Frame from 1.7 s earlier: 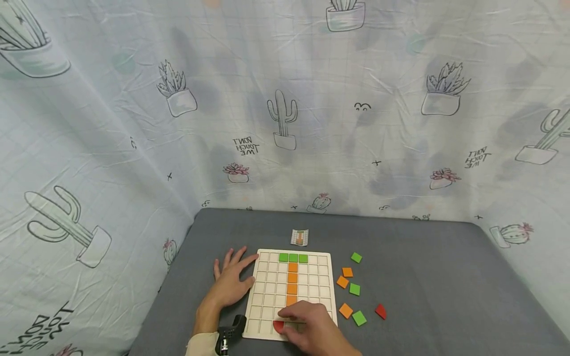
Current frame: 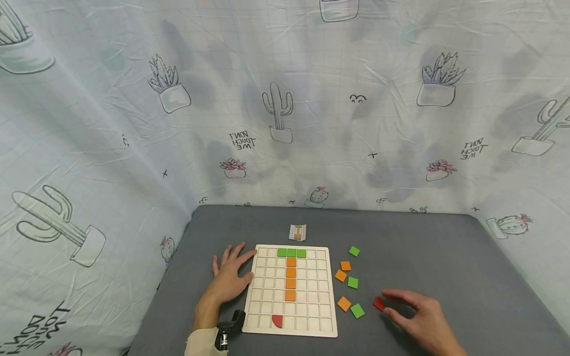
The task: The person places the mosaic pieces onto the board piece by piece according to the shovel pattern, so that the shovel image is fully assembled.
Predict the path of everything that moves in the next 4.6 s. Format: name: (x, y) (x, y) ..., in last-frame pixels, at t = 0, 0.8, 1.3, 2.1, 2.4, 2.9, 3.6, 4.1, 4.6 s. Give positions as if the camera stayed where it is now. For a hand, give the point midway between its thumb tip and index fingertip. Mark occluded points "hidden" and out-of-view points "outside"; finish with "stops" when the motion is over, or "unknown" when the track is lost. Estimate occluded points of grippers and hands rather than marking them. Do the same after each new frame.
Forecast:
red quarter-circle tile: (379, 304) (378, 303) (378, 303) (379, 306) (378, 308) (377, 309) (375, 307) (359, 305) (327, 311)
right hand: (380, 304) (374, 304) (374, 304) (375, 307) (374, 310) (373, 312) (372, 309) (355, 308) (321, 314)

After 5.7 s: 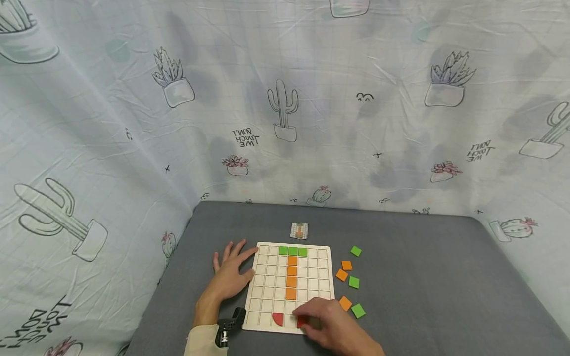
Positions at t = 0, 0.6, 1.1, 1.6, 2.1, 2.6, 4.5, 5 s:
green square tile: (354, 282) (354, 282) (354, 282) (354, 282) (354, 282) (354, 282) (356, 283) (339, 296)
right hand: (293, 326) (294, 324) (315, 308) (349, 297) (370, 287) (360, 282) (357, 285) (339, 298)

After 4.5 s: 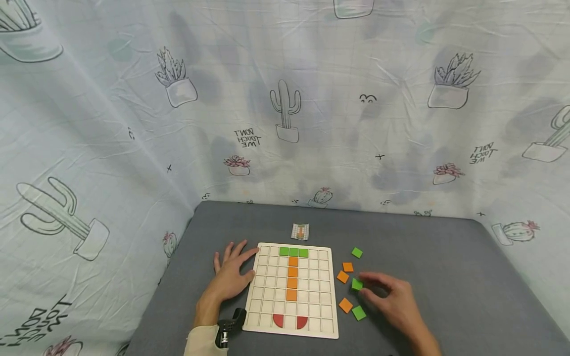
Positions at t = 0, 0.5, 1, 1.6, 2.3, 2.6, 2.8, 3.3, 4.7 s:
green square tile: (357, 285) (340, 298) (309, 311) (294, 319) (290, 321) stops
right hand: (358, 287) (340, 300) (309, 312) (292, 323) (287, 325) (287, 323) (289, 323) (286, 322) (352, 310)

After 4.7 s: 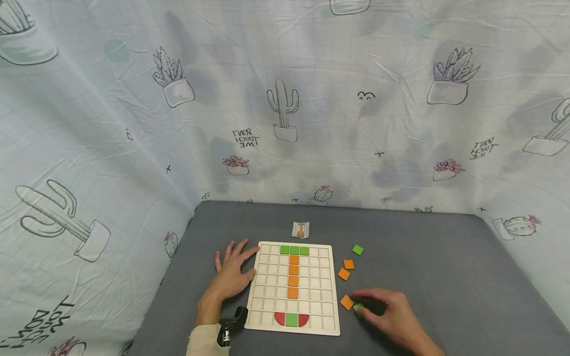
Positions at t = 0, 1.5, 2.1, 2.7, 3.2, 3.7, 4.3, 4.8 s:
green square tile: (359, 309) (344, 301) (310, 298) (289, 300) (283, 303) stops
right hand: (353, 307) (343, 304) (308, 301) (286, 304) (279, 306) (276, 309) (278, 305) (302, 296)

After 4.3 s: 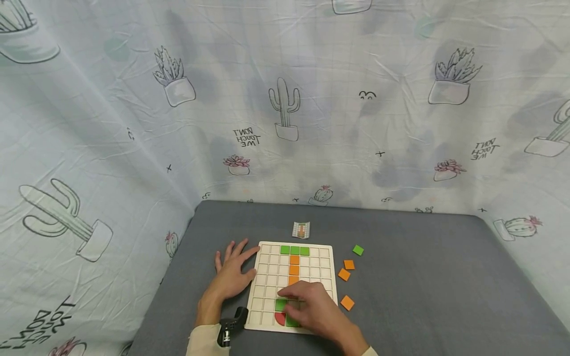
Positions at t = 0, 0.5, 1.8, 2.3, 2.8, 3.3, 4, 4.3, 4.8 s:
green square tile: (358, 250) (358, 250) (358, 250) (358, 250) (357, 250) (358, 250) (363, 257) (363, 265) (355, 282)
right hand: (278, 305) (302, 296) (384, 270) (367, 253) (360, 249) (359, 249) (365, 257) (365, 265) (356, 283)

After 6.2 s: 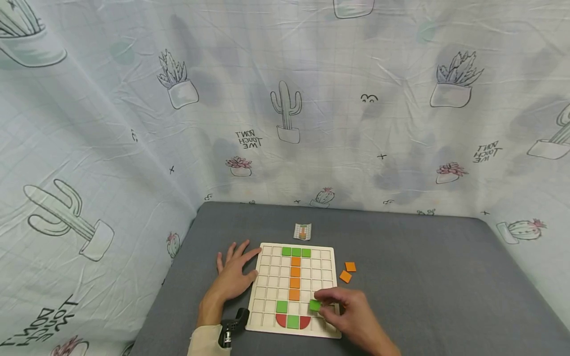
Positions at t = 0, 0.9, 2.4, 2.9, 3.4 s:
right hand: (313, 308) (302, 313) (341, 308) (358, 313) (355, 312)

